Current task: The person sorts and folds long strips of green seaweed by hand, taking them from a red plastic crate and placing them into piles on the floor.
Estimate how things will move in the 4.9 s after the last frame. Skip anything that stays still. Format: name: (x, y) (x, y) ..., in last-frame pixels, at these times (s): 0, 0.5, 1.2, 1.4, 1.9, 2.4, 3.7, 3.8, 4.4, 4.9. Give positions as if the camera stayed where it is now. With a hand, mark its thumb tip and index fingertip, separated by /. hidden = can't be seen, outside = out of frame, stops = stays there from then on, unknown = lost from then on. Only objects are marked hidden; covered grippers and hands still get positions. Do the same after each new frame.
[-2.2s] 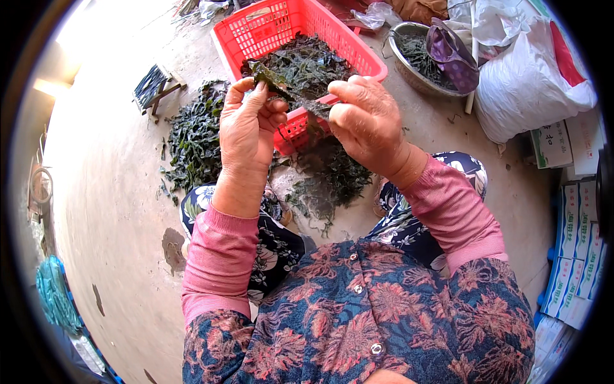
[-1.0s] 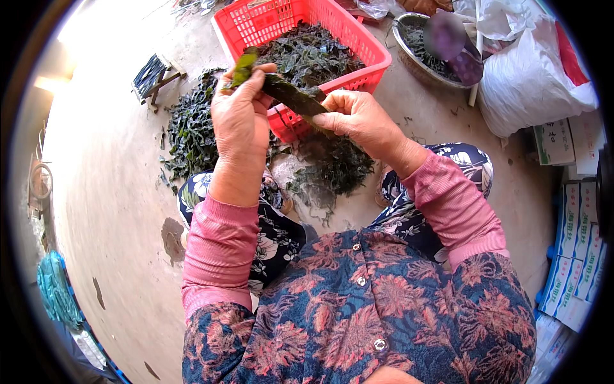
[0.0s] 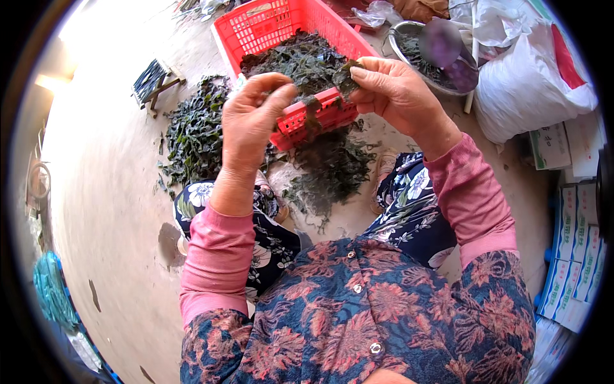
short green seaweed strip: (321, 84) (329, 89) (351, 70) (354, 76) (291, 90) (328, 107) (344, 89) (341, 88) (310, 78) (257, 117)
left hand: (292, 90)/(289, 82) (312, 95)/(312, 89) (270, 109)/(273, 107) (277, 115)/(281, 114) (213, 70)/(217, 66) (282, 76)/(279, 75) (335, 107)/(338, 101) (325, 107)/(327, 100) (274, 84)/(270, 77) (234, 122)/(232, 120)
right hand: (356, 69)/(349, 72) (339, 87)/(329, 95) (432, 48)/(422, 39) (432, 46)/(425, 38) (376, 69)/(366, 62) (389, 50)/(373, 45) (365, 61)/(366, 57) (372, 58)/(374, 56) (356, 72)/(353, 64) (285, 109)/(284, 108)

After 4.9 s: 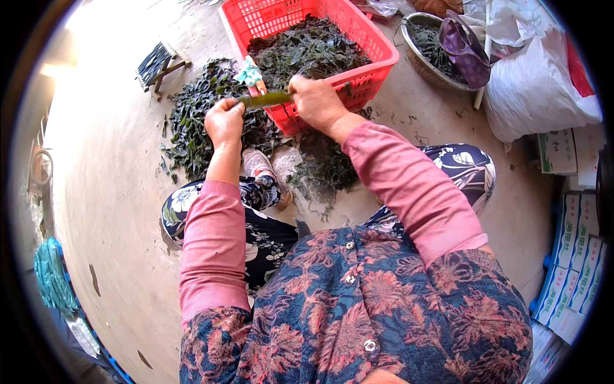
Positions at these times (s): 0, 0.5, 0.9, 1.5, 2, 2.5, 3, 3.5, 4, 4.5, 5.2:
long green seaweed strip: (322, 101) (322, 101) (322, 93) (315, 79) (314, 79) (314, 78) (306, 85) (333, 41) (310, 84) (310, 67) (358, 52)
left hand: (241, 104)/(239, 102) (301, 154)/(301, 147) (316, 119)/(316, 117) (302, 61)/(326, 66) (302, 58)/(312, 59) (309, 63)/(311, 65) (273, 52)/(306, 55) (329, 74)/(349, 85) (299, 56)/(321, 57) (248, 45)/(269, 41) (346, 119)/(353, 127)
right hand: (295, 92)/(294, 91) (363, 123)/(357, 122) (316, 109)/(317, 105) (323, 92)/(316, 90) (319, 76)/(321, 86) (328, 90)/(329, 83) (331, 133)/(310, 112) outside (330, 95)/(309, 83) (347, 79)/(340, 93) outside

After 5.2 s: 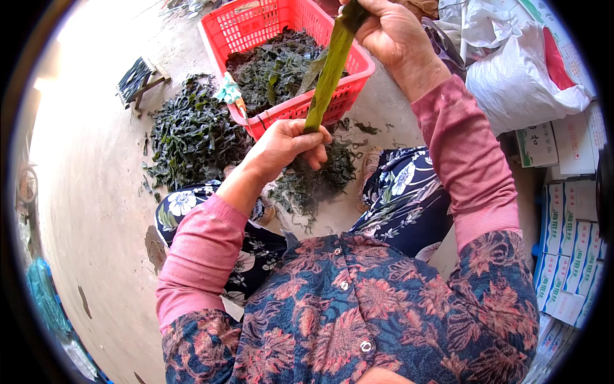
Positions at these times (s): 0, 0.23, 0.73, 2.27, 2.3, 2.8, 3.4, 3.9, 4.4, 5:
long green seaweed strip: (331, 69) (327, 70) (323, 76) (298, 103) (294, 100) (280, 63) (302, 87) (294, 92) (279, 93) (272, 95)
left hand: (322, 134)/(329, 140) (317, 143)/(324, 151) (313, 166)/(313, 174) (277, 74)/(296, 80) (274, 73)/(295, 76) (223, 48)/(235, 44) (299, 84)/(311, 77) (276, 103)/(288, 88) (272, 89)/(275, 98) (258, 93)/(264, 90)
right hand: outside outside outside (325, 98)/(301, 73) (325, 128)/(296, 95) (320, 76)/(311, 80) (305, 67)/(293, 62) (299, 87)/(311, 89) (296, 91)/(300, 97) (290, 102)/(302, 106)

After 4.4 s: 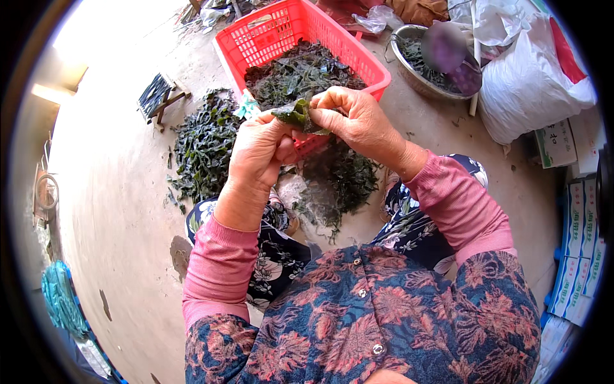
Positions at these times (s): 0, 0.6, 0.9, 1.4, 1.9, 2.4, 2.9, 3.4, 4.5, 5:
long green seaweed strip: (297, 115) (291, 116) (279, 128) (269, 141) (303, 101) (292, 108) (303, 120) (294, 122) (294, 147) (296, 103)
left hand: (290, 112)/(294, 120) (278, 115)/(283, 110) (233, 122)/(237, 123) (237, 147)/(235, 150) (265, 117)/(281, 129) (230, 81)/(246, 76) (299, 133)/(303, 110) (284, 113)/(290, 116) (223, 153)/(221, 152) (276, 106)/(317, 139)
right hand: (313, 112)/(317, 118) (308, 122)/(320, 125) (306, 130)/(317, 125) (294, 143)/(293, 141) (306, 75)/(301, 79) (340, 86)/(327, 82) (307, 106)/(310, 114) (295, 125)/(287, 123) (308, 149)/(306, 150) (300, 107)/(289, 101)

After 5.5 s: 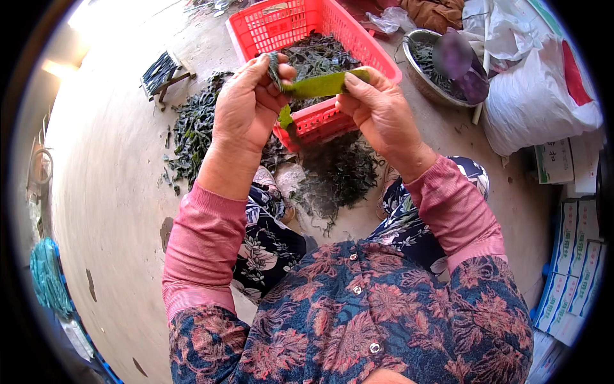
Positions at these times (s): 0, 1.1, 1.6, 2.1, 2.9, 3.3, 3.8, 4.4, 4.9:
long green seaweed strip: (317, 86) (310, 120) (277, 118) (321, 128) (317, 109) (319, 124) (307, 120) (283, 118) (316, 132)
left hand: (259, 59)/(279, 59) (306, 120)/(308, 116) (240, 116)/(240, 116) (231, 124)/(217, 118) (309, 110)/(318, 116) (294, 103)/(291, 98) (302, 112)/(307, 108) (238, 123)/(238, 123) (234, 122)/(231, 129)
right hand: (352, 76)/(346, 77) (309, 113)/(314, 126) (299, 118)/(304, 113) (309, 98)/(308, 101) (326, 97)/(321, 92) (317, 108)/(315, 110) (306, 113)/(311, 125) (302, 115)/(307, 112) (311, 102)/(308, 104)

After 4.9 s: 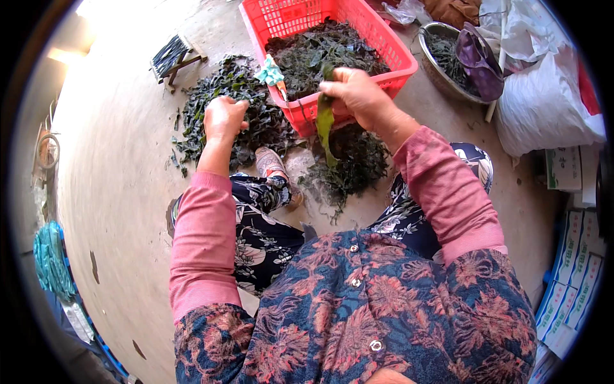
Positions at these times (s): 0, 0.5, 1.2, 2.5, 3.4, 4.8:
long green seaweed strip: (325, 115) (322, 92) (322, 90) (293, 109) (339, 84) (338, 79)
left hand: (242, 103)/(239, 111) (273, 64)/(294, 63) (305, 89)/(301, 79) (249, 116)/(250, 115) (296, 67)/(325, 65) (311, 71)/(329, 65)
right hand: (321, 84)/(318, 87) (349, 88)/(344, 86) (328, 94)/(320, 94) (308, 119)/(308, 118) (369, 59)/(358, 57) (373, 71)/(364, 68)

